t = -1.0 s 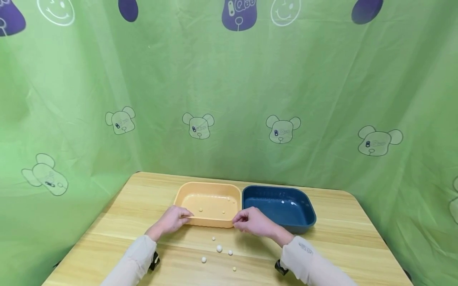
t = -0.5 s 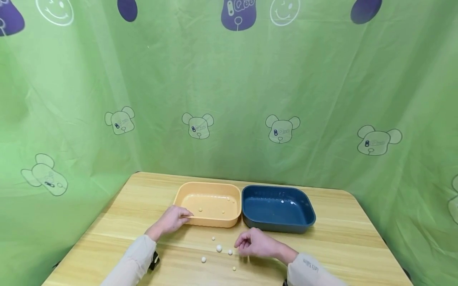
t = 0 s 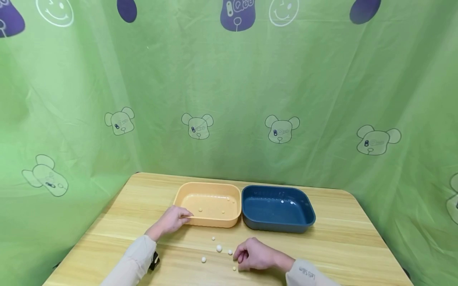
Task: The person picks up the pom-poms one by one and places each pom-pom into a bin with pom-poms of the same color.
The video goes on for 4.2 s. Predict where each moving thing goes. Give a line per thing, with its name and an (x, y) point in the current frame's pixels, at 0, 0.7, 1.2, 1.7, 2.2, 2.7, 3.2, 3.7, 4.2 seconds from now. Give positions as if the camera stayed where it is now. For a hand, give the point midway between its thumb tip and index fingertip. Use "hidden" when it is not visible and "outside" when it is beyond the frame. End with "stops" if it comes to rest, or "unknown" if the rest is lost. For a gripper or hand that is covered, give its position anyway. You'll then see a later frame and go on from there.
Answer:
small yellow pom-pom: (234, 269) (234, 268) (234, 268) (234, 267) (236, 265) (238, 255) (238, 236) (237, 221) (234, 212)
right hand: (247, 263) (245, 264) (245, 266) (243, 268) (246, 265) (248, 255) (247, 237) (247, 222) (243, 212)

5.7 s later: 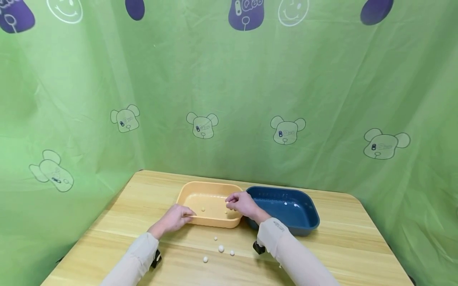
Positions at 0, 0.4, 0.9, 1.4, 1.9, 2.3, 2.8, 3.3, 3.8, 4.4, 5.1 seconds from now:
left hand: (206, 217) (206, 217) (207, 217) (206, 217) (207, 217) (210, 216) (218, 223) (222, 249) (221, 258) stops
right hand: (238, 203) (238, 200) (238, 199) (238, 197) (241, 197) (252, 199) (272, 207) (295, 220) (300, 226) stops

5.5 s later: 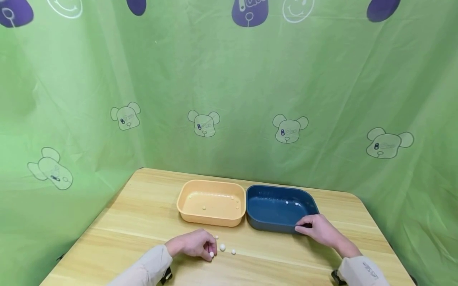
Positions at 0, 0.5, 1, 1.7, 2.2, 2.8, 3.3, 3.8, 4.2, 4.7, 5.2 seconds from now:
medium white pom-pom: (212, 254) (215, 249) (225, 240) (237, 232) (246, 221) (253, 212) (256, 209) (258, 208) (260, 208) (260, 206) (261, 219)
left hand: (225, 256) (228, 251) (238, 241) (250, 232) (259, 222) (265, 213) (268, 209) (270, 209) (272, 208) (272, 206) (271, 204)

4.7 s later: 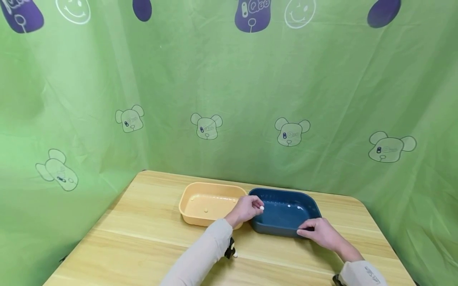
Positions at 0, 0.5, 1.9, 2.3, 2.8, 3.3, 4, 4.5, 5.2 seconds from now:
medium white pom-pom: (262, 208) (263, 222) hidden hidden hidden hidden hidden hidden hidden
left hand: (274, 208) (273, 207) (234, 231) (231, 237) (230, 239) (231, 239) (231, 242) (230, 242) (239, 239)

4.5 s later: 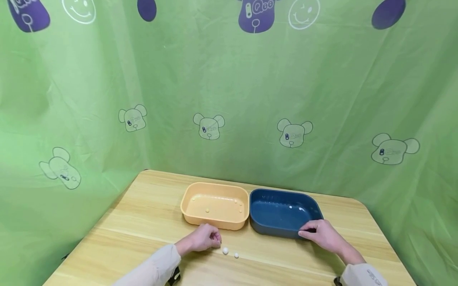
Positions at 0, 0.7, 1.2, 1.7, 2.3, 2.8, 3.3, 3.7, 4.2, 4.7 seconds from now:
small white pom-pom: (220, 243) (229, 240) (237, 236) (245, 228) (255, 221) (259, 219) (264, 216) (264, 213) stops
left hand: (232, 242) (241, 240) (249, 237) (258, 229) (267, 221) (271, 219) (276, 217) (276, 213) stops

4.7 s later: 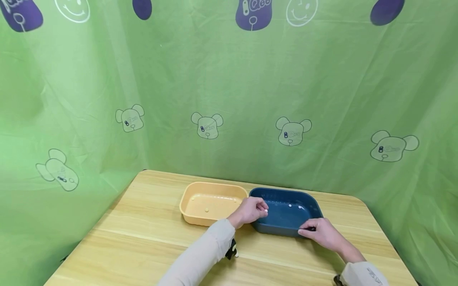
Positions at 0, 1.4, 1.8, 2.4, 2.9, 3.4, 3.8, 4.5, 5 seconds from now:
small white pom-pom: (266, 211) (288, 205) stops
large white pom-pom: (225, 250) (225, 250) (225, 250) (225, 250) (225, 250) (225, 249) (225, 249) (227, 246) (231, 240)
left hand: (278, 211) (263, 222) (248, 234) (239, 243) (237, 248) (237, 250) (238, 250) (238, 248) (243, 241)

